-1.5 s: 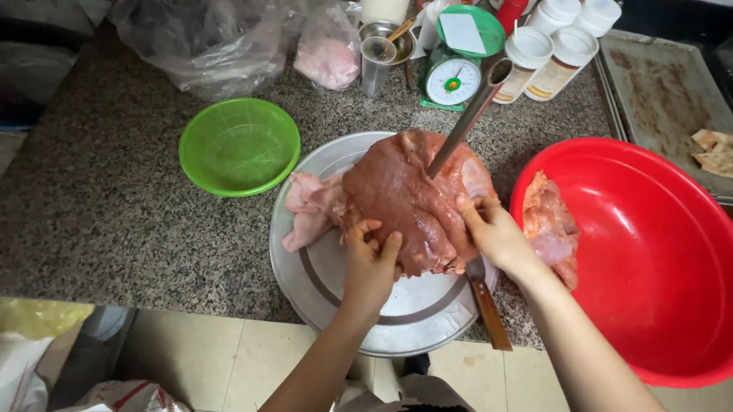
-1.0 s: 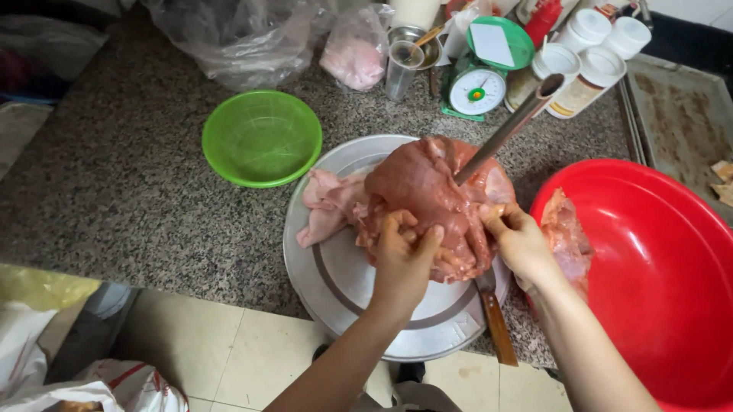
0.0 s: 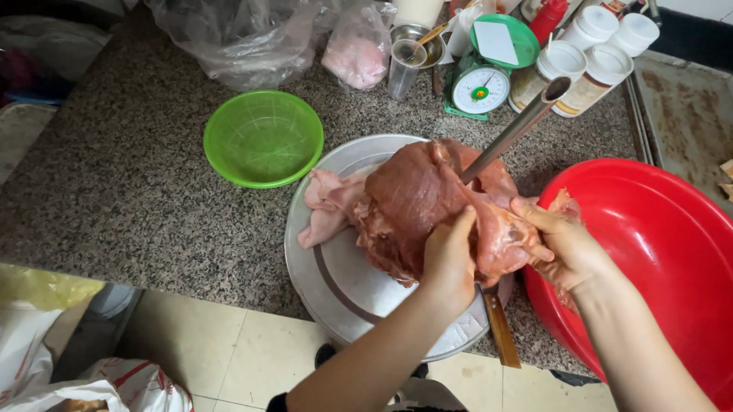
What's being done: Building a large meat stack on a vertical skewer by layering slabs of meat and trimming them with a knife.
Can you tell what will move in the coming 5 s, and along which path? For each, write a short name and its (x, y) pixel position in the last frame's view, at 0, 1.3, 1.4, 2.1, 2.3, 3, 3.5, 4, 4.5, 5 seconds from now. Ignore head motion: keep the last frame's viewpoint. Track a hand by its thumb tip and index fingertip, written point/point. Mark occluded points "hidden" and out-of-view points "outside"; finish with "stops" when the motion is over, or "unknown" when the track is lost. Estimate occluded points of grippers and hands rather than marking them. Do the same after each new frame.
large red meat slab: (441, 208) (428, 216) (427, 216) (421, 223) (422, 226) (419, 221) (423, 216) (440, 212) (422, 199) (422, 199)
large pale pink fat sheet: (330, 206) (330, 206) (330, 206) (330, 206) (330, 206) (330, 206) (330, 206) (330, 206) (330, 206) (328, 229)
left hand: (481, 202)/(489, 216) (480, 280)/(473, 251) (492, 275)/(475, 249) (491, 260)/(489, 267) (496, 259)/(493, 268) (486, 269)/(460, 281) (347, 235)/(348, 232) (275, 223)/(285, 225) (294, 208)/(304, 205) (346, 207)/(362, 192)
right hand: (517, 198)/(519, 220) (473, 263)/(487, 257) (473, 269)/(482, 260) (516, 257)/(492, 267) (514, 252)/(502, 259) (499, 272)/(509, 260) (475, 251)/(477, 246) (488, 249)/(499, 235) (402, 220)/(427, 190) (394, 212)/(417, 188)

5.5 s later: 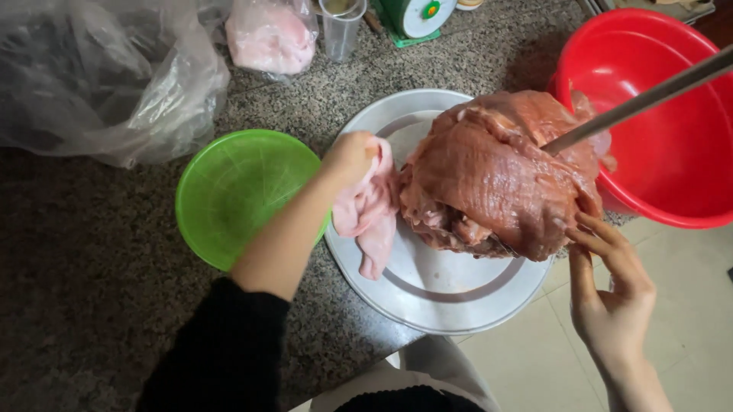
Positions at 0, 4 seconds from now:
left hand: (369, 150)/(373, 157) (374, 185)/(337, 159)

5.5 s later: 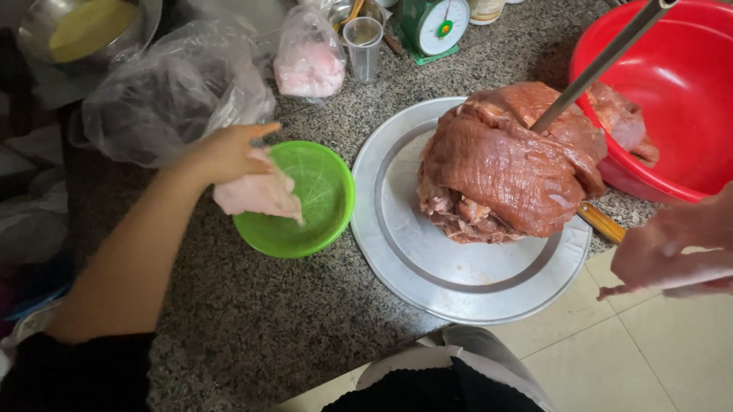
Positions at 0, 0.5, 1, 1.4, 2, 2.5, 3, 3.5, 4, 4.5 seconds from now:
large pale pink fat sheet: hidden hidden outside outside outside (569, 113) (514, 162) (533, 149) (555, 153) (607, 167)
small pale pink fat piece: (258, 190) (275, 190) (283, 198) stops
left hand: (273, 171)/(278, 127) (279, 166)/(295, 128) (389, 178)/(398, 148) (701, 162)/(666, 134) outside (539, 77)/(528, 84) (465, 123)/(453, 121) (579, 222)/(582, 196) (614, 210)/(597, 195) (665, 189)/(648, 178)

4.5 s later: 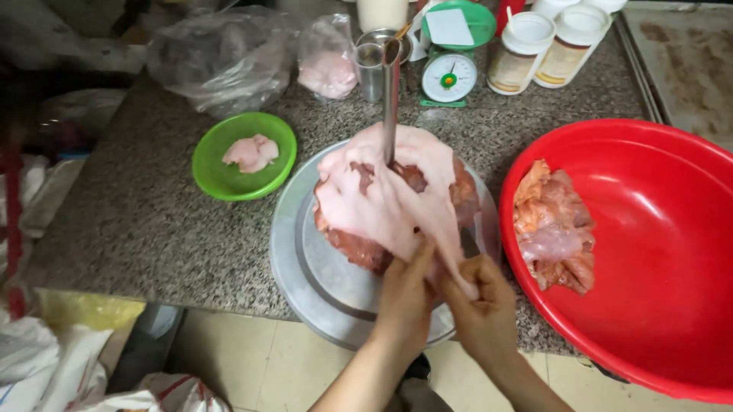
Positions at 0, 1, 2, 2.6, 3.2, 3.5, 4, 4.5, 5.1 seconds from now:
large pale pink fat sheet: (392, 195) (406, 197) (409, 198) (394, 203) (380, 199) (377, 203) (381, 206) (377, 204) (384, 191)
wooden-handled knife: (470, 246) (472, 263) (514, 263) (458, 243) (382, 168) (374, 159) (484, 241) (478, 272) (470, 292)
left hand: (430, 238)/(439, 229) (413, 260)/(419, 257) (393, 172)/(372, 165) (377, 180)/(375, 193) (379, 189)/(372, 202) (364, 199)/(368, 213) (340, 181)/(344, 173) (367, 155)/(335, 148) (382, 117)/(389, 110)
right hand: (443, 272)/(468, 293) (480, 313)/(483, 272) (534, 349)/(531, 302) (507, 332)/(506, 276) (409, 224)/(404, 182) (391, 207)/(386, 163) (479, 320)/(498, 278) (467, 310)/(490, 287) (415, 157)/(412, 106)

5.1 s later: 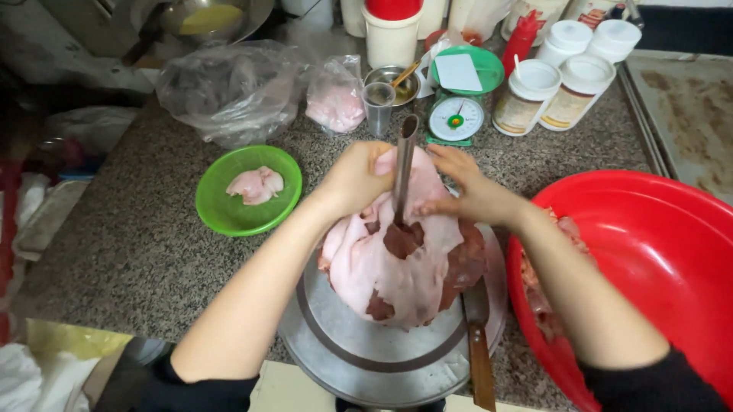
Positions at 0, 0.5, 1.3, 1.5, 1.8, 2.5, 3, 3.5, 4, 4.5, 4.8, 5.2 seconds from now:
large pale pink fat sheet: (392, 246) (404, 239) (387, 237) (377, 234) (368, 238) (376, 252) (400, 261) (399, 258) (407, 266) (409, 264) (415, 266) (404, 266)
wooden-handled knife: (478, 332) (478, 332) (478, 332) (478, 332) (478, 332) (460, 322) (474, 325) outside outside outside (521, 374) outside
left hand: (391, 170)/(399, 163) (391, 186)/(387, 177) (361, 212)/(358, 199) (357, 197)/(354, 184) (335, 202)/(333, 199) (334, 278)/(335, 286) (356, 281)/(358, 275) (381, 302)/(381, 299) (387, 300)/(391, 290) (395, 317)/(402, 303) (388, 313)/(400, 306) (379, 316)/(388, 324)
right hand: (425, 215)/(423, 162) (443, 183)/(445, 177) (376, 250)/(368, 235) (372, 251)/(368, 235) (374, 259)/(365, 240) (469, 342)/(489, 323) (469, 366)/(488, 324) (432, 292)/(444, 281) (479, 263)/(471, 265) (470, 349)/(474, 328) (486, 364)/(485, 326) (576, 392)/(561, 344)

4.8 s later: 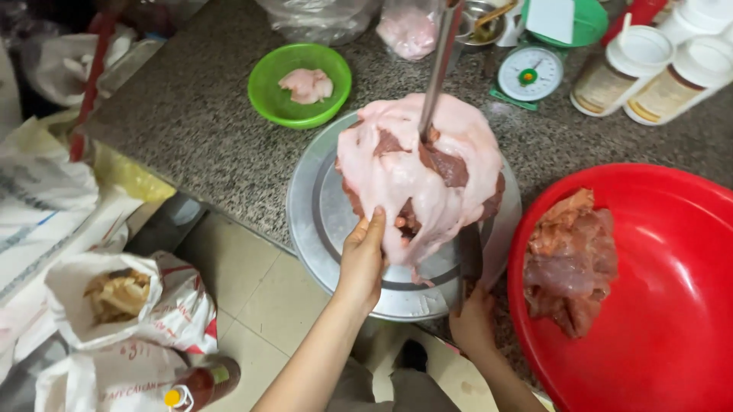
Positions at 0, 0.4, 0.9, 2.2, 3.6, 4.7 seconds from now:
wooden-handled knife: (471, 263) (436, 292) (312, 278) (261, 247) (565, 358) (581, 320)
left hand: (380, 210)/(393, 210) (371, 214)/(377, 225) (368, 212)/(369, 229) (374, 259)/(380, 267) (429, 260)/(435, 276) (419, 293)/(424, 302)
right hand: (460, 311)/(473, 280) (529, 340)/(535, 299) (525, 302)/(501, 247) (418, 255)/(389, 222) (538, 254)/(485, 241) (588, 246)/(544, 228)

